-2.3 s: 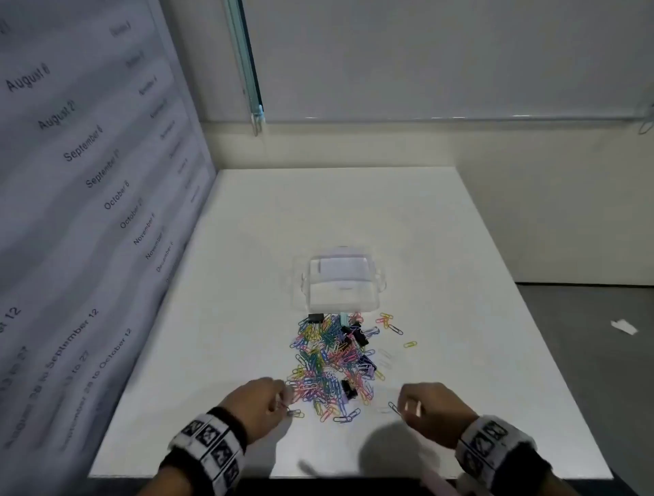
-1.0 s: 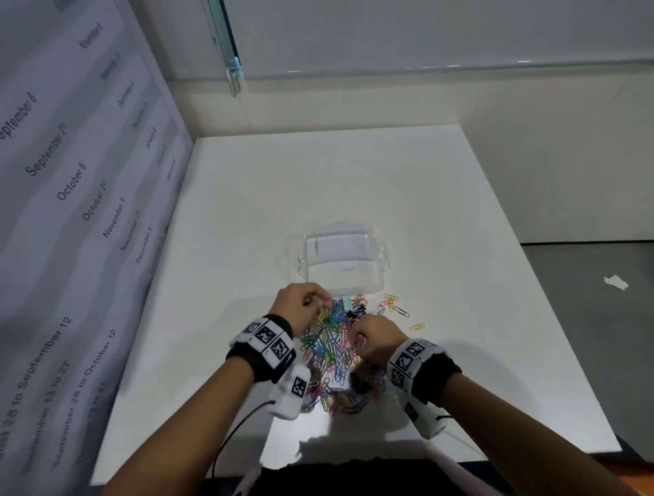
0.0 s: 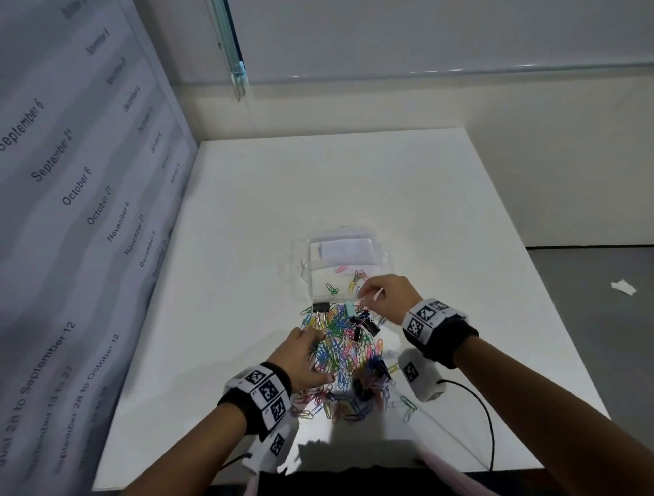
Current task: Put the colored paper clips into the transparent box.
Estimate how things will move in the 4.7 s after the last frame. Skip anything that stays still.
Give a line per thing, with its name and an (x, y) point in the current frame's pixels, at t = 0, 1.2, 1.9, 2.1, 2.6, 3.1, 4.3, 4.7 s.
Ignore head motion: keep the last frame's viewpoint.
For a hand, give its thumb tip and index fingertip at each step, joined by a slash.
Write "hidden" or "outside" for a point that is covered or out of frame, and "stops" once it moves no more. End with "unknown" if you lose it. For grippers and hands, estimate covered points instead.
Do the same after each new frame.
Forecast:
left hand: (336, 375)/(324, 335) (317, 330)/(329, 323) (329, 302)/(340, 286) (328, 357)/(337, 336) (343, 374)/(340, 331) (319, 348)/(333, 349) (320, 324)/(334, 315) (338, 398)/(338, 337)
right hand: (371, 295)/(358, 298) (364, 339)/(354, 342) (387, 277)/(364, 273) (377, 307)/(364, 302) (363, 367)/(356, 335) (381, 345)/(364, 347) (382, 283)/(367, 282) (369, 368)/(362, 349)

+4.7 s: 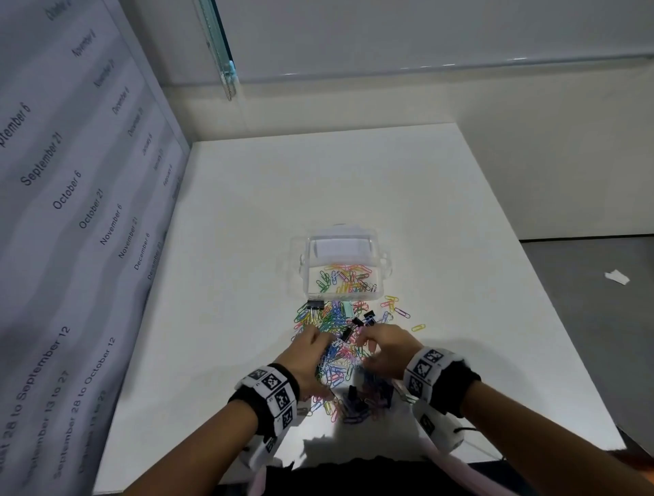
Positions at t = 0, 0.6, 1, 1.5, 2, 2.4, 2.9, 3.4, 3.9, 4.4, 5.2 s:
bunch of colored paper clips: hidden (321, 338) (322, 325) (328, 276) hidden hidden hidden hidden hidden hidden hidden
left hand: (337, 394)/(335, 334) (322, 339)/(331, 339) (314, 320)/(325, 323) (321, 283)/(327, 268) (320, 332)/(321, 322) (310, 409)/(324, 339) (339, 350)/(342, 342) (348, 368)/(343, 334) (320, 332)/(333, 332) (312, 282)/(324, 269) (335, 362)/(330, 333)
right hand: (367, 364)/(359, 346) (375, 336)/(363, 332) (367, 354)/(363, 348) (379, 294)/(366, 304) (376, 287)/(362, 290) (374, 292)/(363, 285) (373, 345)/(366, 335) (381, 341)/(368, 343) (371, 355)/(366, 354) (371, 302)/(365, 302) (380, 332)/(368, 334)

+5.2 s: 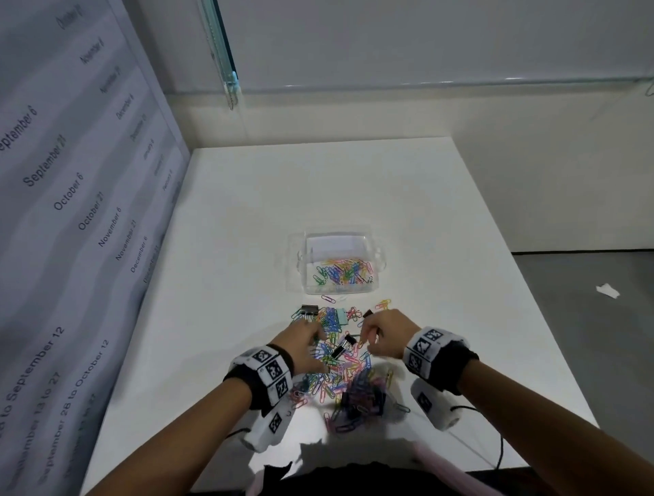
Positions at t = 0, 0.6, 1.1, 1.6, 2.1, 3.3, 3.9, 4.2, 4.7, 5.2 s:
bunch of colored paper clips: hidden hidden hidden hidden hidden (312, 351) (321, 303) (321, 273) hidden hidden
left hand: (329, 368)/(324, 339) (324, 363)/(331, 344) (304, 343)/(320, 342) (302, 303)/(318, 296) (313, 283)/(322, 266) (304, 342)/(318, 349) (312, 298)/(324, 293) (312, 272)/(322, 260) (319, 290)/(330, 284) (298, 406)/(311, 366)
right hand: (373, 339)/(362, 341) (354, 364)/(347, 358) (364, 362)/(359, 344) (366, 322)/(358, 327) (359, 265)/(347, 254) (370, 340)/(357, 340) (369, 334)/(364, 336) (363, 277)/(358, 277) (385, 285)/(368, 286) (394, 355)/(387, 348)

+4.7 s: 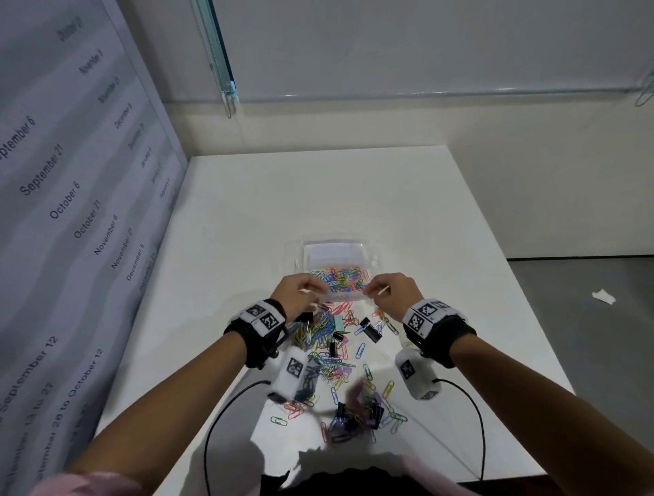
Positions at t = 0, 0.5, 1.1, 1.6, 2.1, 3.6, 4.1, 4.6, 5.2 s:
bunch of colored paper clips: hidden hidden (327, 365) (311, 331) (319, 284) hidden hidden hidden hidden
left hand: (316, 298)/(327, 292) (294, 415)/(308, 375) (324, 366)/(330, 359) (306, 334)/(315, 331) (309, 280)/(320, 278) (307, 353)/(319, 355) (305, 337)/(312, 337) (322, 282)/(328, 277) (306, 299)/(322, 297)
right hand: (381, 293)/(365, 294) (391, 363)/(384, 356) (362, 365)/(352, 362) (358, 380)/(359, 378) (360, 322)/(358, 324) (353, 385)/(351, 359) (375, 352)/(364, 356) (364, 270)/(356, 264) (338, 324)/(328, 315)

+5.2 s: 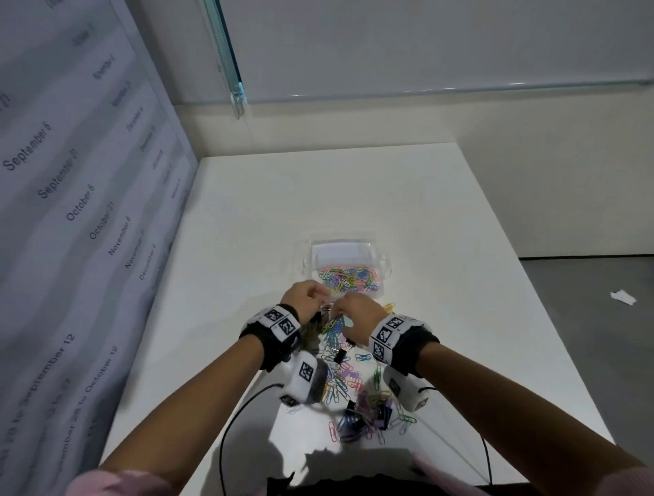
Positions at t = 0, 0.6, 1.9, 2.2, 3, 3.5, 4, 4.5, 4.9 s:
left hand: (314, 299)/(329, 297) (319, 342)/(325, 332) (325, 296)/(335, 294) (319, 283)/(328, 270) (342, 338)/(343, 318) (344, 329)/(352, 327) (328, 288)/(339, 282) (323, 295)/(336, 295) (341, 371)/(347, 343)
right hand: (346, 324)/(336, 315) (355, 332)/(350, 331) (363, 340)/(362, 322) (373, 329)/(367, 334) (375, 271)/(363, 272) (361, 338)/(354, 308) (366, 323)/(357, 321) (370, 328)/(359, 335) (367, 263)/(357, 262)

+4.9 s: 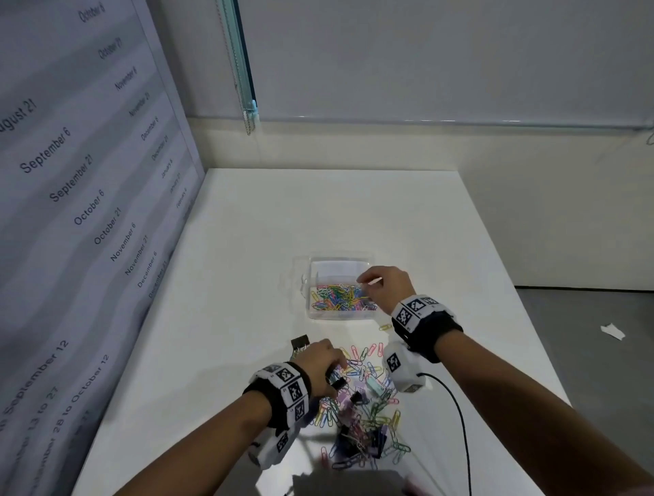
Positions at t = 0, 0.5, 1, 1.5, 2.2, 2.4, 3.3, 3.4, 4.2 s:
black binder clip: (338, 382) (331, 365) (304, 340) (286, 334) stops
bunch of colored paper clips: hidden hidden hidden hidden (331, 368) (324, 356) (327, 295) hidden hidden
left hand: (337, 393)/(344, 364) (345, 366)/(338, 361) (298, 334)/(304, 332) (332, 367)/(329, 341) (327, 367)/(329, 360) (320, 357)/(326, 356) (319, 294)/(331, 287) (319, 296)/(327, 286) (337, 389)/(344, 364)
right hand: (369, 284)/(359, 283) (353, 377)/(352, 344) (355, 357)/(347, 357) (376, 284)/(363, 283) (351, 382)/(345, 366) (363, 362)/(355, 363) (370, 367)/(364, 368) (371, 363)/(366, 365) (368, 365)/(360, 360)

